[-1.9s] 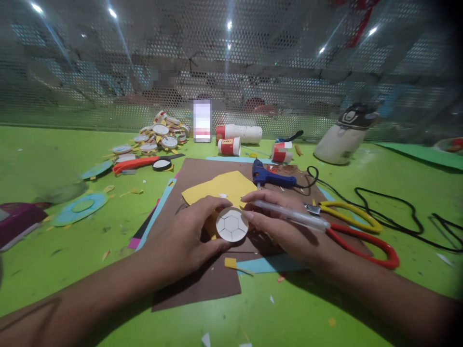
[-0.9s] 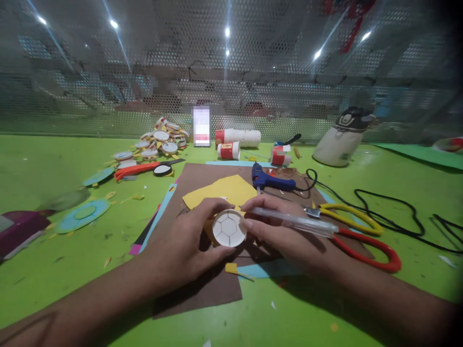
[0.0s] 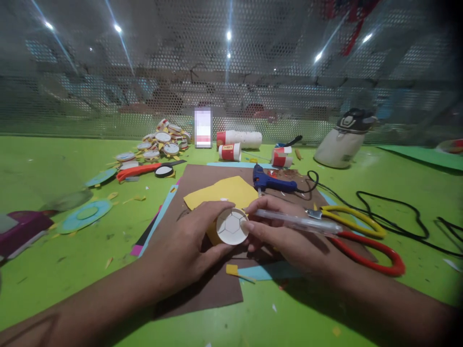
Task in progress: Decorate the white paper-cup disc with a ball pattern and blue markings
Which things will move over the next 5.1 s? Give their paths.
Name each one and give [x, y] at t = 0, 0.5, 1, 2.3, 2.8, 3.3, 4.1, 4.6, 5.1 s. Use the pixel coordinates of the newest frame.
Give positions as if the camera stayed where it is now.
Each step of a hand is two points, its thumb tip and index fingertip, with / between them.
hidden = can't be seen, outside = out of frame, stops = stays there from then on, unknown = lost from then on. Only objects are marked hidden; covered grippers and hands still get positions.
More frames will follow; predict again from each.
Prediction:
translucent white pen: [295, 221] [306, 202] [278, 207] [274, 213] stops
left hand: [231, 242]/[234, 209] [228, 249]/[226, 224] [230, 247]/[230, 224] [231, 247]/[232, 228] [230, 248]/[231, 227] stops
right hand: [238, 221]/[246, 217] [262, 191]/[252, 206] [245, 211]/[258, 231] [242, 219]/[250, 233] [241, 218]/[249, 232] [240, 219]/[250, 233] [241, 221]/[249, 234] [242, 222]/[251, 236] [241, 227]/[250, 238]

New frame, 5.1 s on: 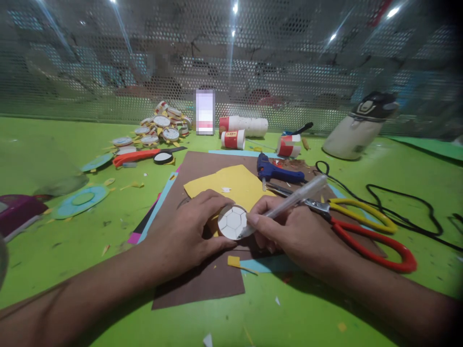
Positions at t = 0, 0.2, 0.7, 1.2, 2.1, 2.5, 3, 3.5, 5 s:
translucent white pen: [283, 206] [282, 206] [284, 205] [283, 206] [309, 199] [298, 207] [296, 205] [298, 199] [284, 207]
left hand: [232, 239]/[236, 215] [233, 237]/[237, 214] [233, 236]/[235, 216] [234, 237]/[236, 216] [233, 238]/[242, 209] [235, 240]/[249, 207] [234, 231]/[236, 199] [232, 232]/[235, 208] [230, 233]/[231, 213]
right hand: [245, 218]/[254, 230] [245, 216]/[254, 228] [245, 211]/[253, 224] [245, 214]/[253, 228] [259, 191]/[255, 192] [248, 211]/[247, 205] [245, 204]/[246, 204] [255, 195]/[250, 214] [243, 214]/[248, 224]

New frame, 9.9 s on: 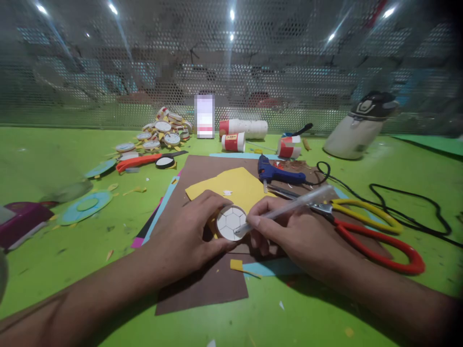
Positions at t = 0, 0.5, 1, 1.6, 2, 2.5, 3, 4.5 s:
translucent white pen: [284, 210] [282, 211] [282, 211] [301, 198] [281, 199] [260, 219] [261, 217] [259, 226]
left hand: [231, 238]/[232, 215] [230, 236]/[231, 218] [229, 238]/[231, 218] [226, 242]/[234, 221] [230, 246]/[239, 218] [234, 237]/[236, 207] [237, 236]/[246, 205] [238, 241]/[244, 217]
right hand: [245, 217]/[250, 227] [248, 224]/[252, 232] [246, 225]/[250, 232] [263, 186]/[255, 200] [266, 189]/[255, 174] [253, 203]/[242, 193] [255, 208]/[243, 202] [254, 215]/[245, 212]

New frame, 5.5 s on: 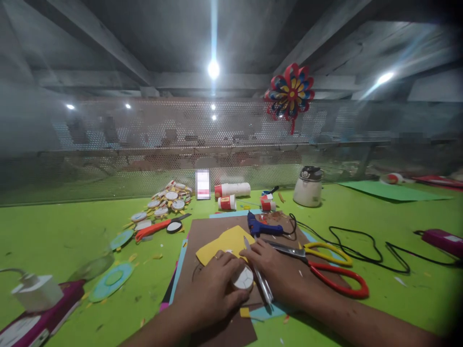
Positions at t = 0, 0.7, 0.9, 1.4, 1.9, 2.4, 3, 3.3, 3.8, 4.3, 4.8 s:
translucent white pen: [259, 276] [259, 276] [260, 272] [258, 268] [261, 274] [259, 268] [261, 263] [265, 254] [230, 221] [226, 229] [226, 229]
left hand: [245, 293]/[247, 279] [240, 297]/[249, 271] [240, 297]/[248, 271] [240, 296]/[246, 274] [238, 296]/[248, 268] [240, 292]/[248, 266] [241, 287]/[246, 264] [240, 287]/[244, 260] [244, 290]/[245, 262] [246, 299]/[241, 253] [242, 293]/[240, 246]
right hand: [253, 273]/[246, 269] [254, 272]/[248, 269] [256, 273]/[249, 269] [256, 276]/[248, 268] [254, 275]/[249, 269] [252, 274]/[245, 266] [261, 270]/[243, 248] [256, 247]/[244, 234] [226, 224]/[224, 217] [270, 215]/[263, 215] [267, 245]/[259, 239]

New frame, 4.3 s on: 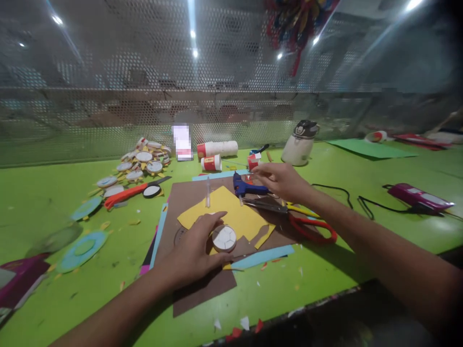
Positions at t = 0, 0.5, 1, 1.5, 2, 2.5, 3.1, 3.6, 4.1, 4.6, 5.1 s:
blue hot glue gun: [247, 187] [247, 187] [247, 187] [247, 187] [247, 187] [247, 187] [247, 187] [245, 186] [250, 172] [251, 168] [248, 181]
left hand: [228, 254]/[224, 215] [224, 249]/[223, 209] [225, 244]/[218, 203] [233, 250]/[223, 203] [230, 246]/[224, 223] [223, 241]/[215, 224] [222, 239]/[222, 223] [225, 239]/[223, 223] [225, 241]/[225, 228] stops
right hand: [257, 176]/[249, 176] [252, 206]/[243, 201] [245, 222]/[236, 206] [236, 231]/[230, 213] [236, 228]/[229, 216] [253, 199]/[253, 216] [261, 177]/[261, 181] [248, 191]/[247, 184] [254, 176]/[255, 169] [256, 173]/[256, 168] [254, 183]/[252, 178]

